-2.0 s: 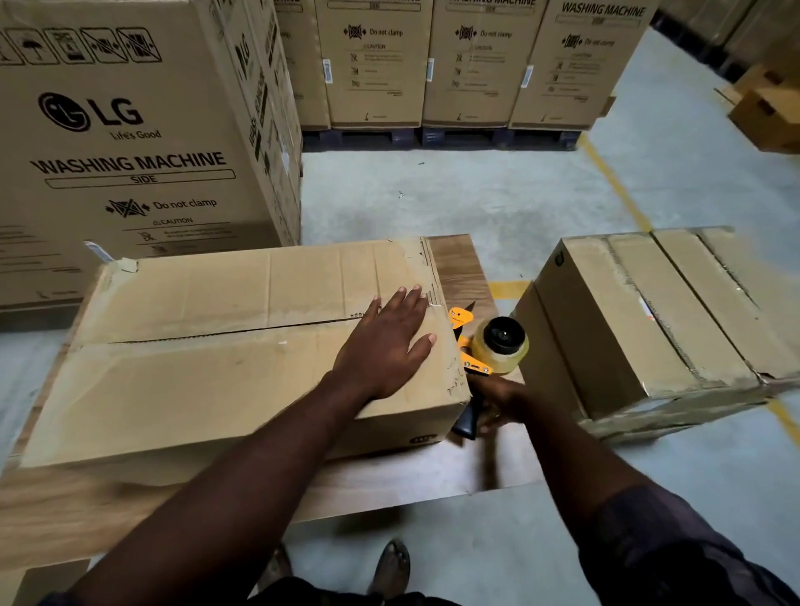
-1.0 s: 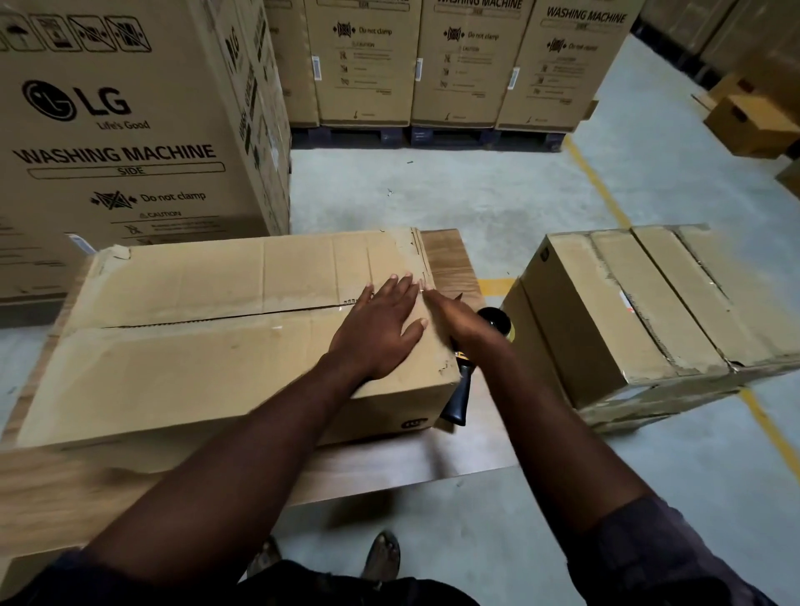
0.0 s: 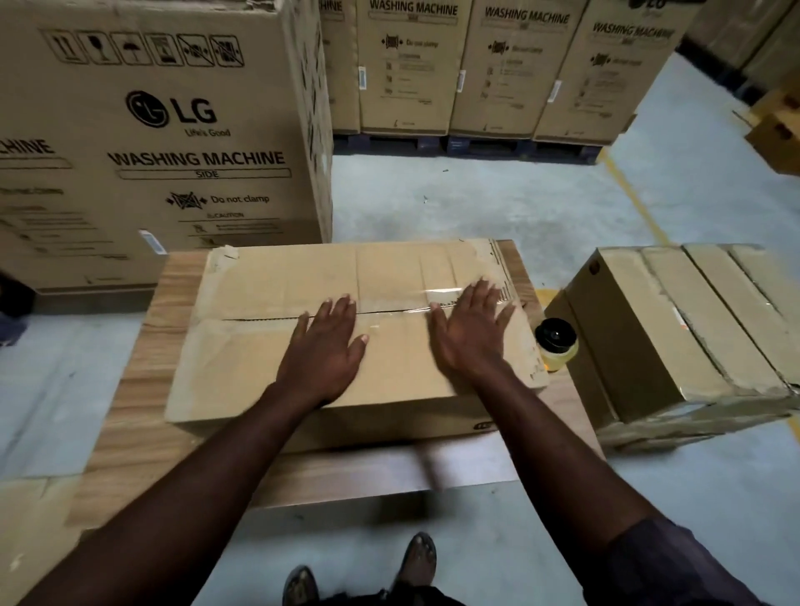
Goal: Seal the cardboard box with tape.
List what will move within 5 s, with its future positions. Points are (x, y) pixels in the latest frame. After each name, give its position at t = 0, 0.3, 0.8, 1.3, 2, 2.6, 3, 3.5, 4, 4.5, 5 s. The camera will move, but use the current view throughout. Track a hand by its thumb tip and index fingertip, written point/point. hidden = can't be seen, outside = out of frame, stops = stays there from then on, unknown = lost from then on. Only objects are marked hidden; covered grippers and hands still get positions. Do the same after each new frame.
cardboard box: (356, 337) (356, 337) (356, 337) (356, 337) (356, 337) (350, 342) (262, 327) (246, 305) (331, 305) (343, 302) (341, 305)
left hand: (363, 334)/(351, 299) (350, 340)/(354, 304) (264, 346)/(272, 312) (232, 358)/(191, 297) (188, 300)/(223, 306) (230, 267)/(226, 258) (132, 300)/(123, 296) (128, 344)/(112, 348) (250, 386)/(226, 391) (328, 401)/(313, 352) (336, 410)/(320, 359)
right hand: (435, 306)/(476, 286) (357, 327)/(373, 302) (314, 327)/(360, 300) (276, 332)/(321, 301) (178, 360)/(217, 310) (160, 388)/(204, 319) (132, 428)/(139, 345) (215, 402)/(219, 327) (346, 416)/(335, 335) (349, 414)/(344, 337) (404, 387)/(402, 351)

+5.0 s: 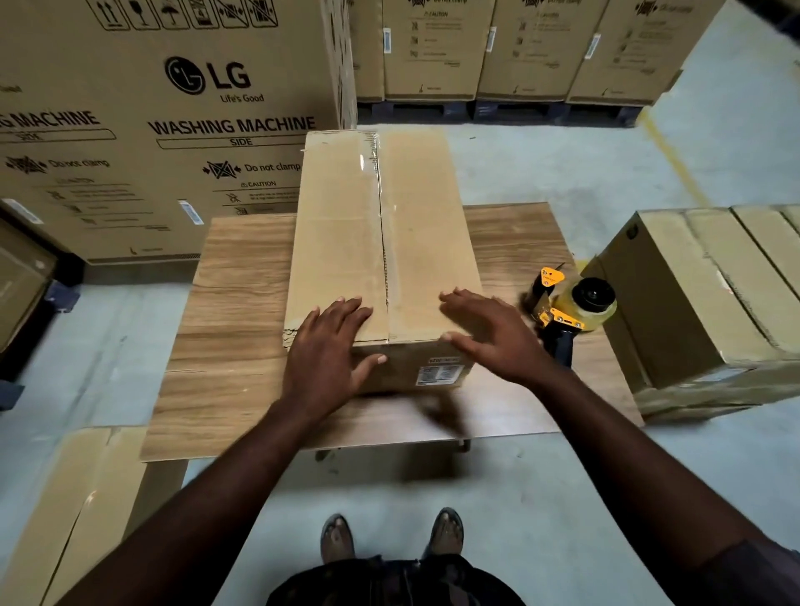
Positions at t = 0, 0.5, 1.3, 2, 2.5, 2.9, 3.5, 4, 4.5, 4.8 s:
orange and black tape dispenser: (570, 312) (571, 314) (580, 273) (440, 307) (408, 328) (371, 322) (351, 313) (350, 312) (348, 317) (432, 311)
left hand: (380, 356)/(364, 308) (381, 360)/(366, 309) (373, 368)/(367, 309) (374, 362)/(395, 364) (332, 372)/(354, 379) (267, 357)/(282, 365) (279, 341)/(294, 347) (292, 353)/(302, 355) (293, 335)/(278, 319) (298, 332)/(284, 319)
right hand: (446, 333)/(443, 301) (542, 342)/(556, 358) (539, 299)/(546, 307) (441, 344)/(442, 301) (424, 357)/(418, 337) (416, 340)/(446, 342) (399, 328)/(417, 321) (397, 329)/(425, 322) (399, 336)/(424, 331) (468, 331)/(493, 333)

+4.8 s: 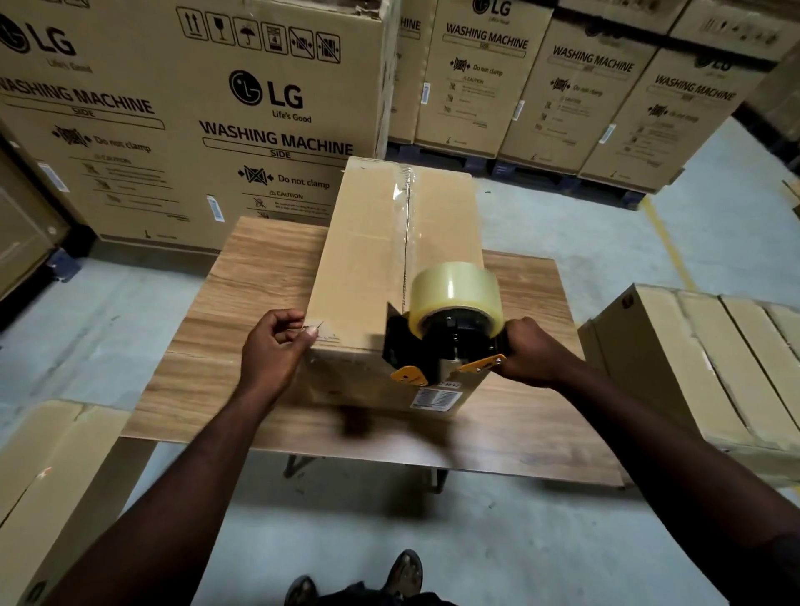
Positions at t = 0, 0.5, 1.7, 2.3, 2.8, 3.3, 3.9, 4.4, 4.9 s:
orange and black tape dispenser: (446, 331) (447, 330) (533, 348) (561, 353) (510, 394) (553, 390) (544, 391) stops
left hand: (314, 331)/(304, 316) (390, 393)/(380, 341) (473, 398)/(467, 331) (487, 409)/(486, 338) (490, 411)/(482, 337) (492, 412)/(483, 337) (507, 410)/(483, 338) (510, 408)/(482, 340) (496, 368)/(481, 342)
right hand: (475, 357)/(500, 362) (479, 360)/(479, 367) (559, 373)/(559, 376) (584, 381)/(586, 386) (550, 417)/(566, 422) (529, 405)/(526, 421) (490, 367)/(477, 351) (491, 360)/(480, 348) (478, 372)/(492, 345)

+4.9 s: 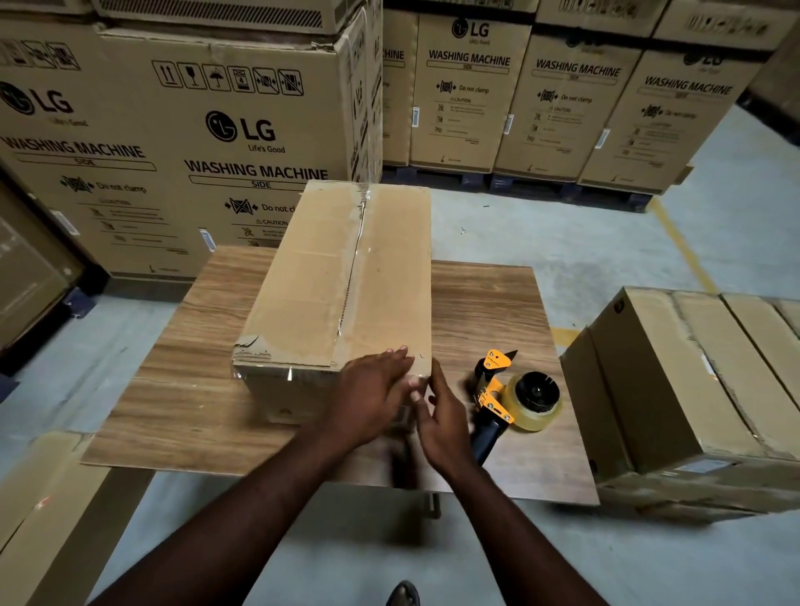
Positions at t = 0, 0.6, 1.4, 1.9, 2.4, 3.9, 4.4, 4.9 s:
cardboard box: (345, 300) (345, 300) (345, 300) (345, 300) (345, 300) (345, 300) (310, 306) (297, 315)
left hand: (418, 378)/(414, 353) (387, 388)/(406, 356) (318, 391)/(329, 360) (300, 373)/(302, 352) (263, 377)/(271, 351) (244, 325)/(249, 320) (239, 381)/(238, 369) (321, 397)/(321, 371)
right hand: (412, 384)/(433, 356) (421, 390)/(410, 352) (365, 388)/(368, 367) (313, 369)/(326, 361) (294, 373)/(295, 362) (244, 387)/(269, 339) (252, 427)/(254, 382) (375, 415)/(338, 373)

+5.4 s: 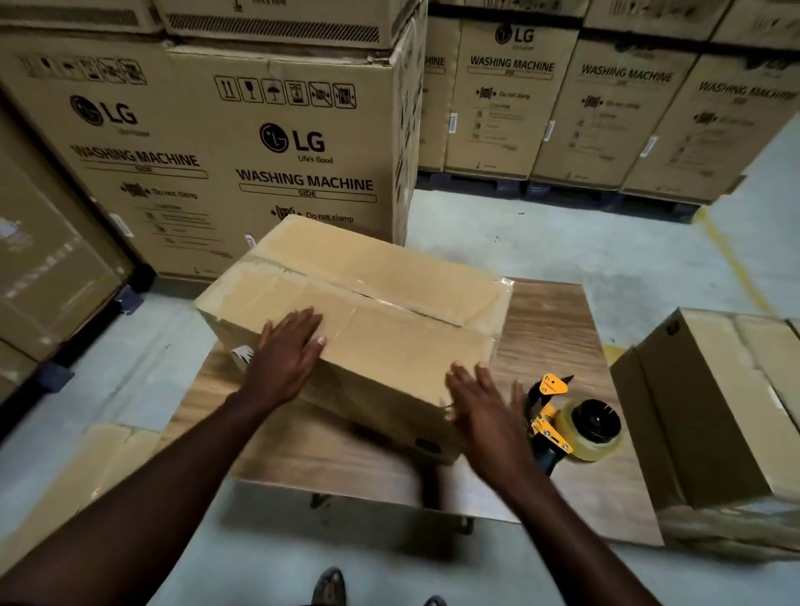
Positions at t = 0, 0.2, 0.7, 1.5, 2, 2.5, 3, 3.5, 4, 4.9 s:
cardboard box: (362, 327) (382, 312) (388, 305) (379, 296) (400, 308) stops
orange and black tape dispenser: (566, 427) (566, 427) (566, 427) (566, 427) (566, 427) (565, 431) (607, 364) (500, 341) (398, 346) (370, 337)
left hand: (320, 336)/(318, 314) (276, 312)/(272, 294) (303, 369)/(287, 338) (296, 343)/(294, 320) (367, 404)/(375, 373) (365, 388)/(371, 371) (408, 407)/(429, 404) (423, 368)/(443, 365) (321, 378)/(342, 375) (282, 356)/(297, 362)
right hand: (458, 413)/(449, 372) (496, 375)/(500, 331) (488, 315)/(509, 288) (337, 385)/(337, 335) (479, 409)/(451, 371) (518, 442)/(521, 451) (548, 383)/(551, 390) (468, 375)/(463, 368) (412, 377)/(431, 383) (399, 366)/(415, 361)

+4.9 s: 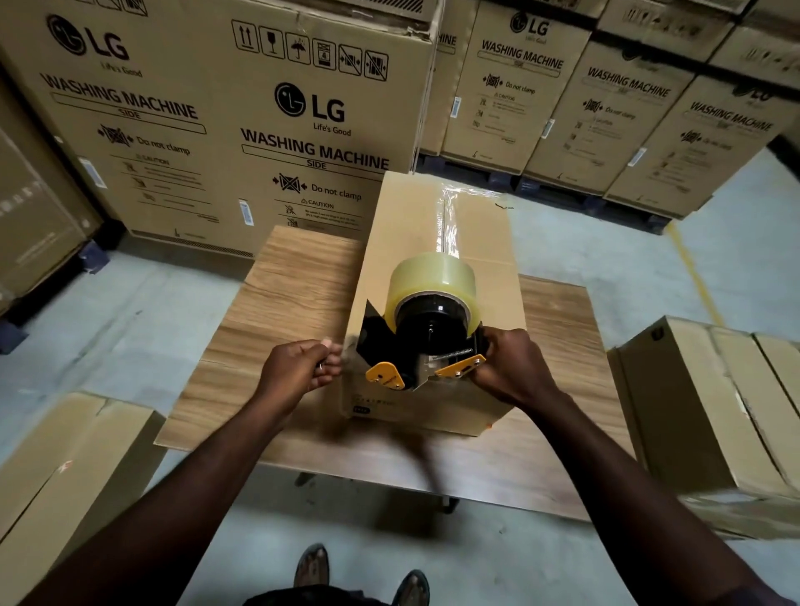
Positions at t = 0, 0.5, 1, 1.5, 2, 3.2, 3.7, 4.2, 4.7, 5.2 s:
orange and black tape dispenser: (422, 329) (413, 338) (412, 340) (471, 354) (505, 361) (609, 395) (544, 423) (590, 428) stops
left hand: (329, 342)/(342, 349) (336, 382)/(342, 382) (327, 347)/(328, 342) (353, 349)/(350, 340) (423, 404)/(431, 361) (506, 409)/(503, 374) (500, 406)/(502, 371) (499, 406)/(502, 370) stops
right hand: (458, 361)/(469, 357) (458, 365)/(467, 351) (451, 374)/(468, 370) (503, 383)/(521, 384) (531, 393)/(530, 390) (630, 424)/(632, 430) (578, 457)/(588, 460) (554, 445)/(560, 455) (536, 385)/(509, 374) (515, 393)/(514, 379)

